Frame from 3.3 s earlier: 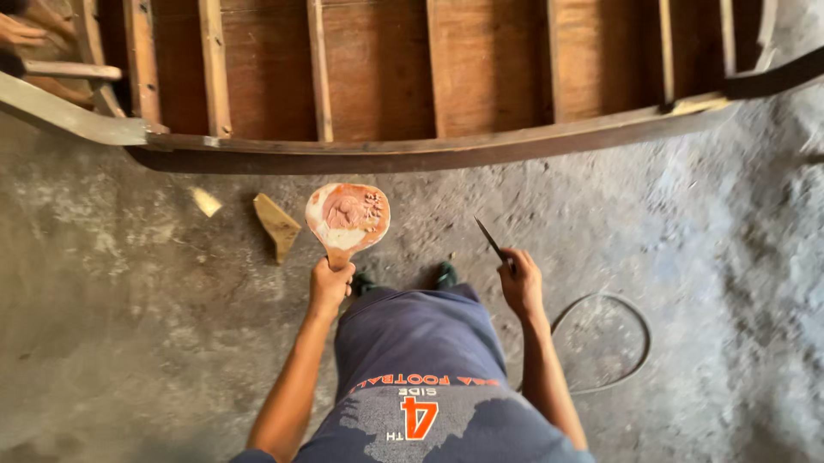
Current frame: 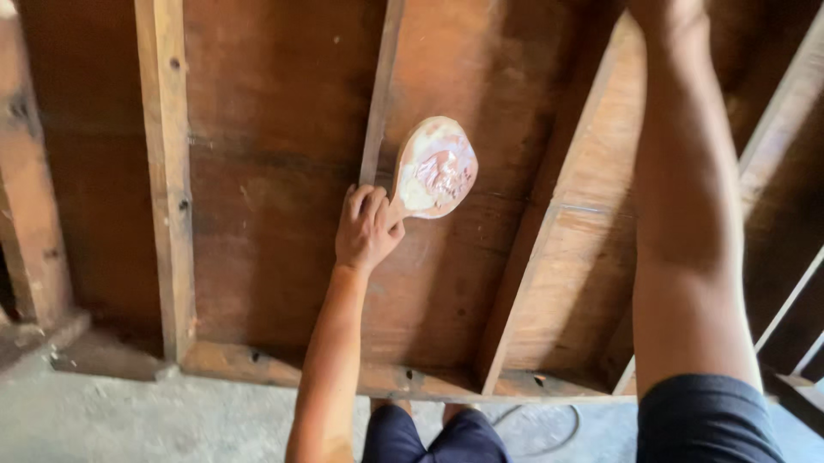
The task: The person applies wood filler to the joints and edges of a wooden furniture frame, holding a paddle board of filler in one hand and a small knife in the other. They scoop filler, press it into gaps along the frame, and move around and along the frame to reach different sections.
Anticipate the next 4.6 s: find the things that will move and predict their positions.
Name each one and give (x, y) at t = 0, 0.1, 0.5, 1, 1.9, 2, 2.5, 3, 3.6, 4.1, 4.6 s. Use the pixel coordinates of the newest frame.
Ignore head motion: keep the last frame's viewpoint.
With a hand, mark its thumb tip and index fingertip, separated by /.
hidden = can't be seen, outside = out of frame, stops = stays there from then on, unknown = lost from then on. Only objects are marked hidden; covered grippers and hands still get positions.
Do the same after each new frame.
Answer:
round wooden paddle with pink filler: (435, 170) (438, 171) (437, 172) (414, 294) (489, 451) outside outside outside (566, 457) (577, 446) (632, 438)
small putty knife: hidden (622, 61) (516, 360) (588, 450) outside outside outside outside outside outside outside
left hand: (396, 212)/(389, 199) (401, 213)/(399, 206) (404, 215)/(393, 203) (404, 349)/(391, 337) outside outside outside outside outside outside/(522, 461) outside

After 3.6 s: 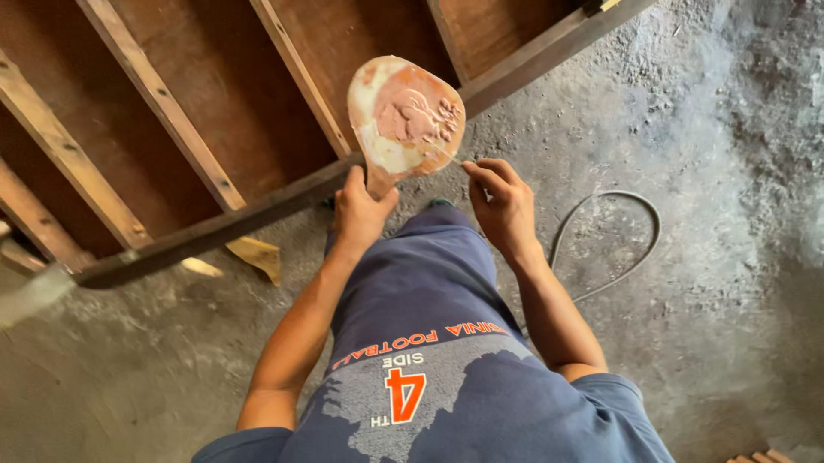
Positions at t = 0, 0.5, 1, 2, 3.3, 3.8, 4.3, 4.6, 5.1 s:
round wooden paddle with pink filler: (404, 120) (418, 105) (512, 63) (496, 81) (487, 89) (490, 87) (488, 92) (485, 93) (493, 81)
small putty knife: (469, 171) (442, 148) (628, 36) (637, 17) hidden (614, 44) stops
left hand: (396, 189)/(370, 183) (390, 169)/(367, 156) (503, 125)/(484, 122) (505, 136)/(486, 135) (494, 142)/(477, 139) (497, 140)/(478, 138) (495, 146)/(475, 145) (492, 147)/(475, 145) (500, 137)/(482, 131)
right hand: (473, 179)/(467, 165) (453, 170)/(444, 150) (637, 43)/(641, 27) (630, 28)/(637, 5) (633, 31)/(638, 15) (610, 56)/(614, 35) (618, 52)/(618, 34) (618, 40)/(624, 20) (610, 49)/(615, 30)

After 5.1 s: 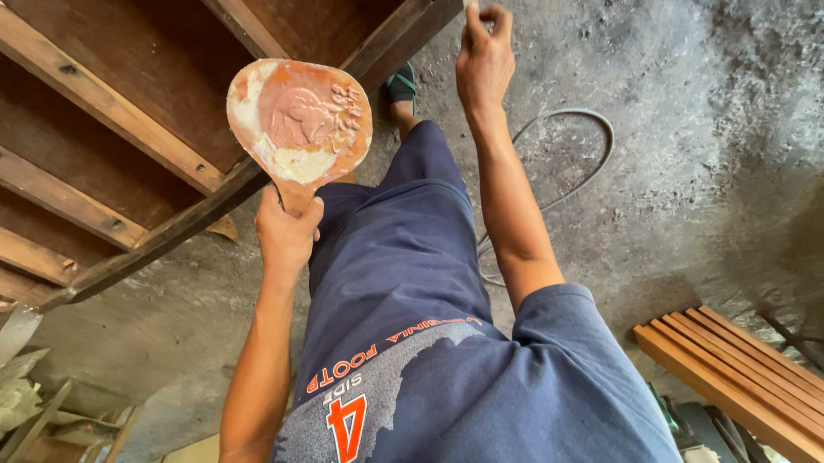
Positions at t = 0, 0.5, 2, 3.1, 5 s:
round wooden paddle with pink filler: (299, 123) (302, 131) (290, 130) (295, 137) (291, 140)
small putty knife: (469, 5) hidden (459, 20) hidden hidden
left hand: (319, 199)/(300, 192) (319, 202)/(297, 204) stops
right hand: (465, 20)/outside (461, 12)/outside (453, 30)/(456, 3) (468, 36)/(461, 21) unknown

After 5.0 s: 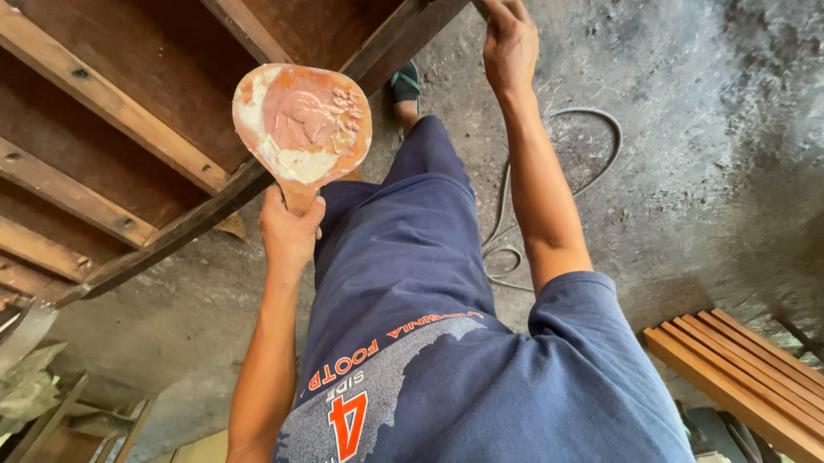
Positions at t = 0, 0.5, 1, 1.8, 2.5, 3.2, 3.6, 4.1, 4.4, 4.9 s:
round wooden paddle with pink filler: (301, 126) (307, 128) (311, 125) (343, 60) (419, 48) (397, 49) (377, 65) (355, 92) (361, 94) (355, 99)
small putty knife: hidden hidden hidden (439, 118) (457, 114) (469, 117) (524, 37) outside outside outside
left hand: (321, 197)/(303, 194) (326, 198)/(306, 194) (328, 195)/(309, 192) (342, 144)/(324, 138) (390, 137)/(361, 119) (380, 134)/(352, 123) (364, 136)/(347, 127) (347, 152)/(332, 144) stops

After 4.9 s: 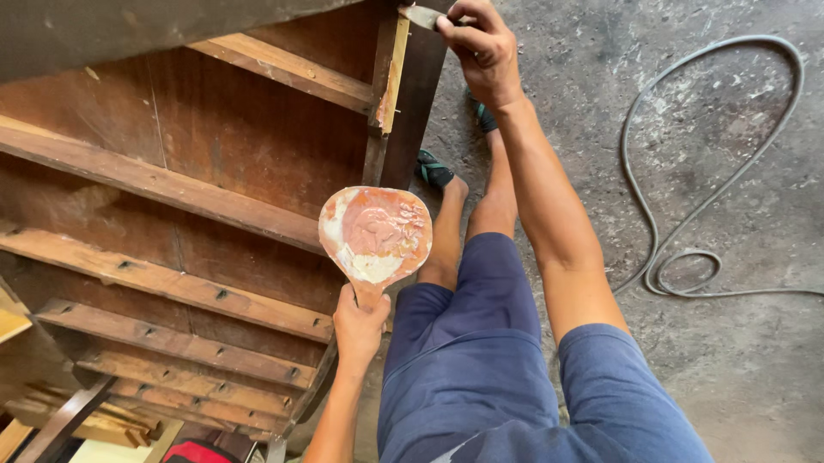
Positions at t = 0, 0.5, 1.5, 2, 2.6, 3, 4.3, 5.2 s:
small putty knife: (434, 21) (428, 18) (433, 45) (417, 44) (415, 59) (448, 24) (429, 37) (417, 58)
right hand: (438, 28)/(433, 20) (438, 26)/(431, 17) (444, 79)/(440, 53) (426, 81)/(420, 54) (442, 80)/(425, 58) (465, 45)/(446, 28) (467, 63)/(438, 37) (412, 95)/(420, 67)

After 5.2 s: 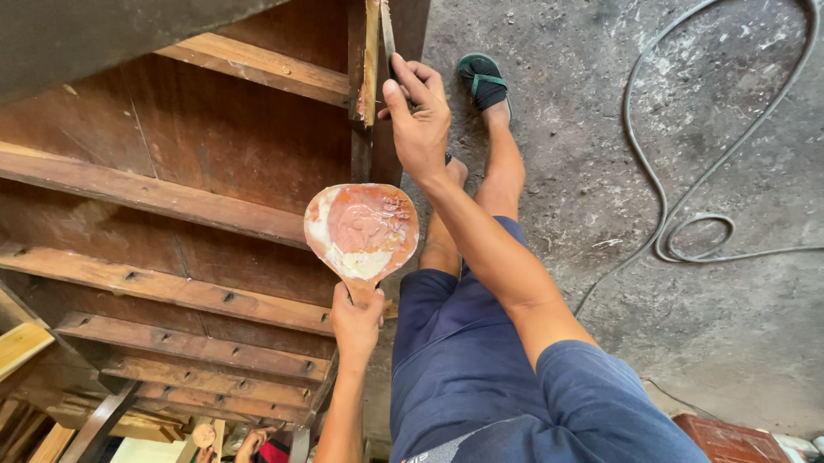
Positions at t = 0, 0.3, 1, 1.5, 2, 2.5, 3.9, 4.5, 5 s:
round wooden paddle with pink filler: (360, 234) (363, 235) (350, 214) (335, 174) (341, 172) (335, 196) (320, 207) (324, 210) (320, 201)
small putty knife: (390, 45) (385, 43) (395, 51) (404, 185) (418, 212) hidden (431, 40) (417, 16) (422, 44)
left hand: (380, 289)/(367, 287) (382, 290)/(368, 288) (373, 270)/(358, 267) (362, 239)/(342, 241) (367, 241)/(346, 236) (368, 253)/(352, 255) (358, 259)/(344, 264) stops
right hand: (388, 85)/(394, 55) (386, 85)/(388, 56) (426, 72)/(407, 52) (428, 197)/(412, 184) (430, 207)/(412, 196) (429, 45)/(415, 24) (451, 67)/(441, 50) (439, 45)/(423, 22) (446, 77)/(436, 61)

